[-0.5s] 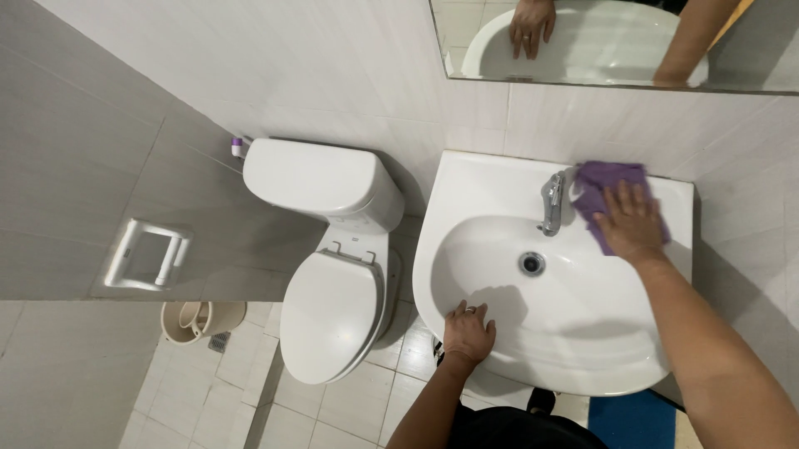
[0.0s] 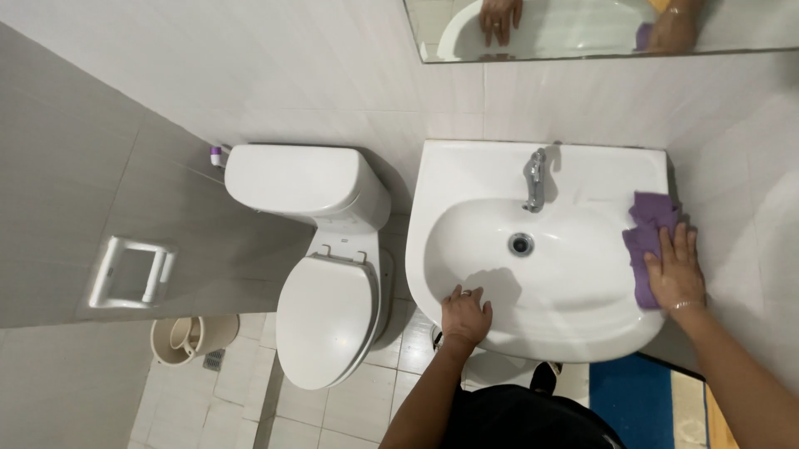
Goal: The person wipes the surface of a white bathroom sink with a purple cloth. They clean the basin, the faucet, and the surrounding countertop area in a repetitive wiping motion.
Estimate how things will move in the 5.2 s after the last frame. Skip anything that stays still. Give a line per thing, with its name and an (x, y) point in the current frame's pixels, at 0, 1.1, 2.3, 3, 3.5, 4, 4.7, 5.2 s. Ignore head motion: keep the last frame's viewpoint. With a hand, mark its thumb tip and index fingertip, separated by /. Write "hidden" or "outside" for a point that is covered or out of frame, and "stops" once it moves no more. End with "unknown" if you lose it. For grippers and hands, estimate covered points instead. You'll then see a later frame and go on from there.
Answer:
purple cloth: (653, 247) (599, 329) (535, 350) (441, 304) (431, 246) (448, 181) (451, 187) (429, 246)
left hand: (487, 303)/(480, 291) (487, 303)/(481, 290) (572, 352)/(563, 323) (447, 295)/(420, 273) (437, 232)/(416, 210) (468, 161)/(439, 147) (461, 171)/(437, 152) (421, 231)/(403, 225)
right hand: (649, 252)/(666, 229) (582, 343)/(588, 329) (584, 342)/(573, 333) (631, 289)/(674, 267) (626, 281)/(671, 257) (623, 283)/(665, 256) (631, 288)/(672, 261) (630, 290)/(675, 262)

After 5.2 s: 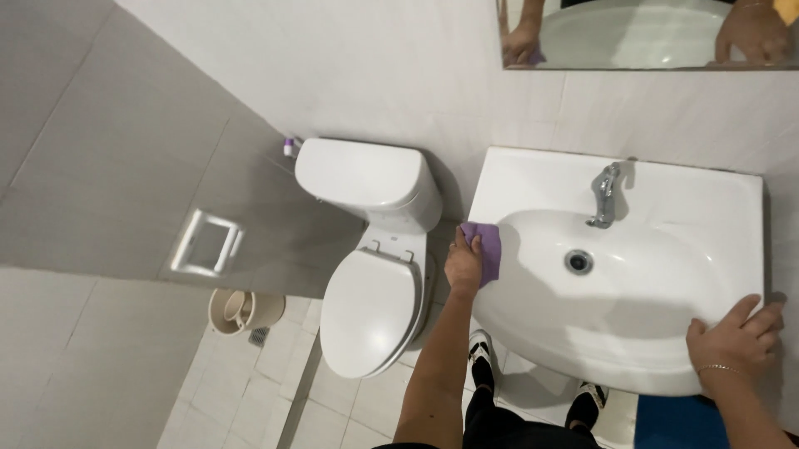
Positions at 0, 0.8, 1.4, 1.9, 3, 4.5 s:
purple cloth: (482, 252) (527, 350) (535, 349) (651, 371) (697, 333) (703, 235)
left hand: (476, 236)/(457, 228) (552, 359)/(538, 321) (520, 337)/(528, 320) (530, 315)/(531, 299) (531, 317)/(528, 303) (529, 317)/(523, 311)
right hand: (700, 323)/(759, 299) (689, 322)/(749, 302) (526, 349)/(526, 316) (662, 381)/(659, 354) (707, 342)/(725, 316) (686, 237)/(705, 213)

